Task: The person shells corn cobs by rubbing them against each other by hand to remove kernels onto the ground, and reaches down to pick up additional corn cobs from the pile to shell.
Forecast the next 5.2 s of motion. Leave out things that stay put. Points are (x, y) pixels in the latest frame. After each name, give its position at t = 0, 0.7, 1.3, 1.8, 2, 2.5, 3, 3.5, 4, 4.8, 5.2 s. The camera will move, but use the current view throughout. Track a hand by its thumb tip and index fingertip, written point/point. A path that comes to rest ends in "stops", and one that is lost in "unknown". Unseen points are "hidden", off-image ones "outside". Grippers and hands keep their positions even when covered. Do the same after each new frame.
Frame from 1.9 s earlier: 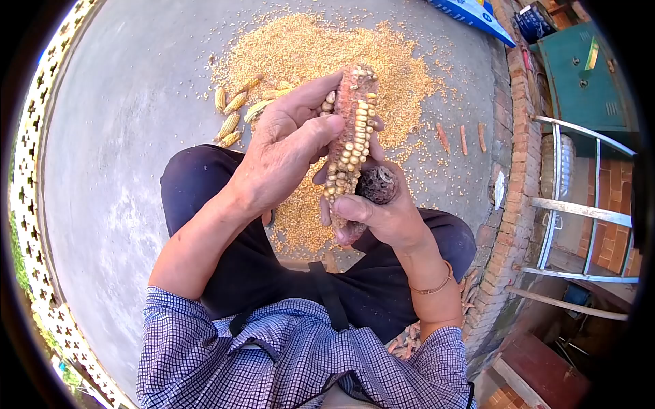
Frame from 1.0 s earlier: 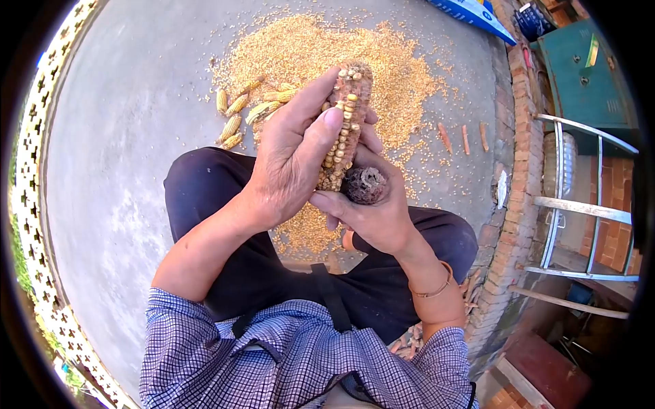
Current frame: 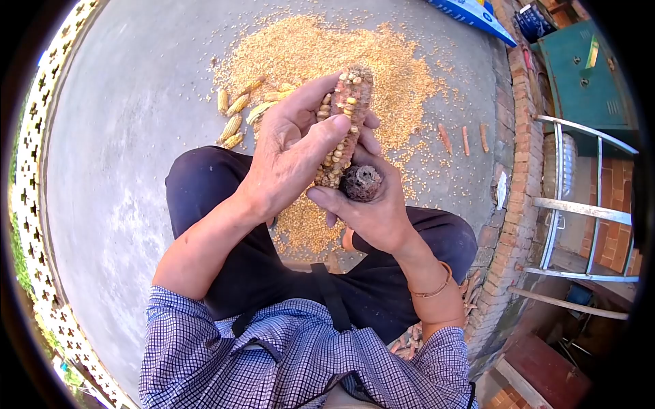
partly shelled reddish corn cob: (345, 125) (352, 123) (356, 116) (353, 124) (349, 124) (359, 126) stops
dark worn bare corn cob: (360, 185) (369, 184) (364, 180) (368, 183) (368, 184) (374, 189) stops
left hand: (349, 111)/(364, 99) (334, 105)/(361, 82) (338, 126)/(346, 81) (340, 114)/(366, 87) (330, 107)/(357, 81) (359, 129)/(365, 77) (352, 133)/(363, 79) (354, 124)/(366, 86) (352, 126)/(368, 85) (369, 149)/(372, 85) (358, 125)/(371, 87)
right hand: (313, 191)/(319, 166) (323, 190)/(325, 166) (321, 187)/(324, 161) (322, 189)/(326, 165) (319, 193)/(322, 166) (340, 190)/(337, 137) (338, 187)/(338, 134) (328, 187)/(333, 140) stops

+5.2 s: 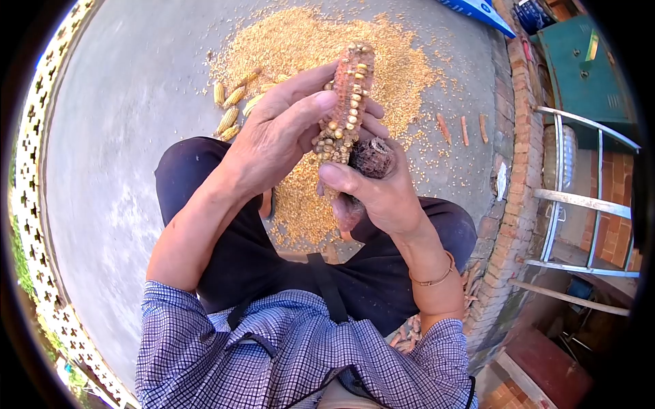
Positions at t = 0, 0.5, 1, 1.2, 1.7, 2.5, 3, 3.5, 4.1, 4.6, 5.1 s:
partly shelled reddish corn cob: (347, 104) (347, 103) (347, 102) (347, 104) (346, 103) (341, 100) (352, 119) (351, 129) (342, 103) (350, 104) (353, 100)
dark worn bare corn cob: (366, 169) (365, 164) (365, 163) (362, 165) (359, 163) (378, 164) (403, 148) (404, 146) (397, 155) (398, 156) (401, 159)
left hand: (345, 103)/(361, 69) (331, 106)/(358, 69) (359, 128)/(362, 74) (353, 119)/(360, 76) (338, 97)/(355, 74) (328, 90)/(331, 57) (353, 117)/(349, 76) (352, 116)/(350, 87) (337, 86)/(339, 65) (345, 92)/(344, 65) (348, 86)/(348, 65)
right hand: (322, 168)/(325, 122) (316, 172)/(319, 139) (315, 172)/(319, 139) (313, 174)/(317, 136) (310, 170)/(318, 129) (367, 123)/(361, 117) (360, 129)/(364, 131) (361, 129)/(364, 130) (362, 130)/(358, 123) (353, 144)/(360, 133) (368, 133)/(366, 123)

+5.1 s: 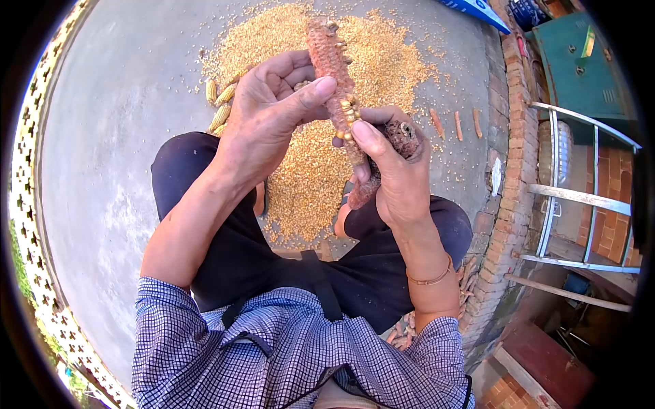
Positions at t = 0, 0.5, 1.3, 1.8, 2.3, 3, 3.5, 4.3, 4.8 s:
partly shelled reddish corn cob: (339, 94) (333, 89) (337, 83) (331, 79) (330, 85) (335, 83) (340, 86) (348, 74) (432, 93)
dark worn bare corn cob: (389, 153) (375, 163) (376, 164) (378, 162) (389, 154) (391, 154) (396, 154) (415, 153) (476, 179)
left hand: (332, 79)/(334, 59) (333, 78)/(325, 52) (341, 97)/(323, 44) (332, 68)/(313, 38) (338, 78)/(316, 51) (332, 77)/(326, 53) (341, 84)/(326, 52) (333, 69)/(343, 52) (363, 101)/(367, 80)
right hand: (354, 128)/(353, 118) (358, 125)/(353, 112) (366, 130)/(358, 113) (355, 136)/(354, 108) (349, 131)/(352, 118) (346, 132)/(353, 124) (352, 129)/(357, 126) (368, 126)/(378, 114) (442, 146)/(458, 134)

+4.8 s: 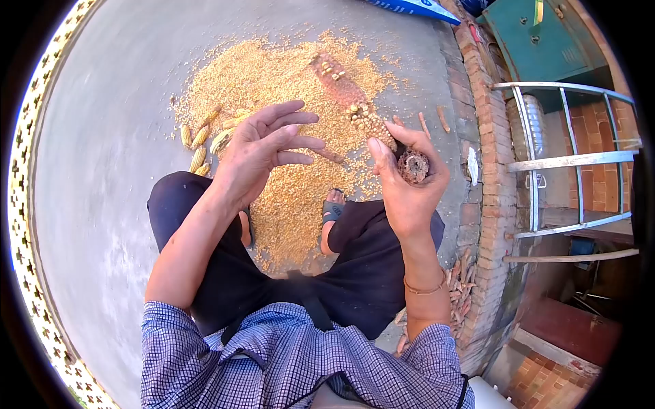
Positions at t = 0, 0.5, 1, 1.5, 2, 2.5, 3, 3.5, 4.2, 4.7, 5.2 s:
partly shelled reddish corn cob: (353, 102) (395, 119) (459, 140) hidden hidden hidden hidden hidden hidden hidden hidden
dark worn bare corn cob: (412, 167) (451, 202) (485, 220) (485, 210) (484, 200) (359, 142) (359, 147) (347, 142) (336, 140) (341, 135) (354, 125)
plump yellow corn ear: hidden hidden hidden (221, 139) (221, 139) (221, 139) (221, 139) (221, 139) (222, 136) (213, 90) (272, 68)
left hand: (296, 124)/(303, 105) (319, 136)/(323, 117) (300, 121)/(305, 103) (215, 92)/(229, 72) (203, 88)/(213, 68) (199, 85)/(202, 64) (200, 150)/(201, 145) (210, 163)/(208, 157) (225, 149)/(216, 145) (204, 96)/(217, 96) (234, 70)/(279, 72)
right hand: (372, 146)/(385, 131) (413, 170)/(429, 156) (461, 189)/(476, 180) (450, 329)/(452, 335) (467, 175)/(481, 166) (345, 137)/(351, 120) (341, 142)/(346, 120) (331, 138)/(334, 116) (325, 138)/(325, 115) (324, 131)/(329, 110) (328, 120)/(337, 110)

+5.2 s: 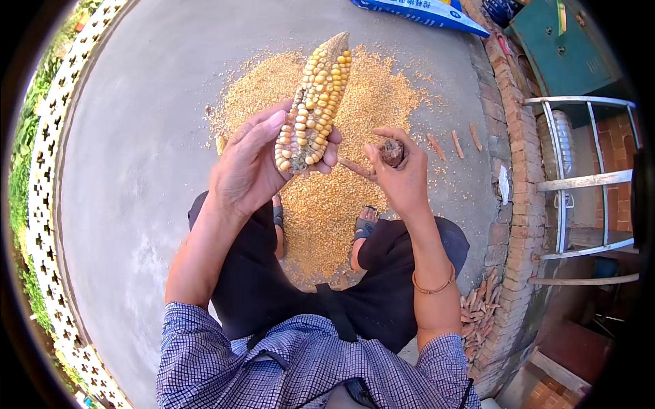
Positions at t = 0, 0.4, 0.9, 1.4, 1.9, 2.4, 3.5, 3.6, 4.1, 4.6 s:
dark worn bare corn cob: (391, 153) (401, 169) (389, 175) (388, 174) (395, 174) (393, 180) (396, 174) (395, 175) (396, 177) (390, 176)
plump yellow corn ear: (314, 105) (360, 154) (355, 169) (350, 167) (342, 149) (327, 151) (333, 171) (334, 172) (336, 174) (343, 167)
left hand: (276, 104)/(319, 104) (334, 146)/(365, 154) (337, 155)/(360, 167) (322, 143)/(356, 155) (341, 184)/(331, 133) (319, 160)/(318, 139) (316, 147)/(348, 145) (315, 151)/(349, 147) (318, 156)/(355, 171) (352, 199)/(345, 154)
right hand: (366, 148)/(375, 137) (405, 128)/(388, 116) (374, 137)/(370, 135) (383, 131)/(375, 130) (394, 142)/(385, 120) (379, 176)/(380, 138) (394, 136)/(384, 129) (395, 136)/(384, 129) (394, 137)/(383, 131) (384, 149)/(376, 134)

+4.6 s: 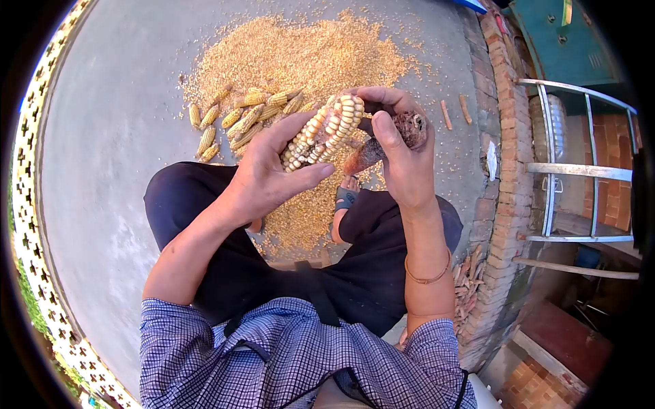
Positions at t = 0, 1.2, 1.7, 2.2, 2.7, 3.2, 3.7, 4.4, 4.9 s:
dark worn bare corn cob: (381, 145) (364, 163) (364, 173) (377, 166) (365, 177) (374, 158) (364, 166) (355, 139) (399, 149)
plump yellow corn ear: (322, 133) (342, 144) (338, 153) (345, 144) (343, 161) (341, 150) (341, 153) (329, 161) (342, 148)
left hand: (333, 171)/(326, 118) (332, 174)/(333, 125) (337, 182)/(333, 143) (348, 175)/(341, 136) (337, 187)/(337, 150) (348, 180)/(349, 158) (334, 182)/(335, 148) (339, 188)/(342, 166) (344, 161)/(351, 146)
right hand: (375, 111)/(364, 94) (369, 97)/(352, 107) (351, 115)/(340, 123) (388, 101)/(365, 106) (357, 113)/(352, 125) (381, 105)/(356, 101) (351, 113)/(351, 118) (327, 130)/(345, 134) (408, 99)/(391, 102)

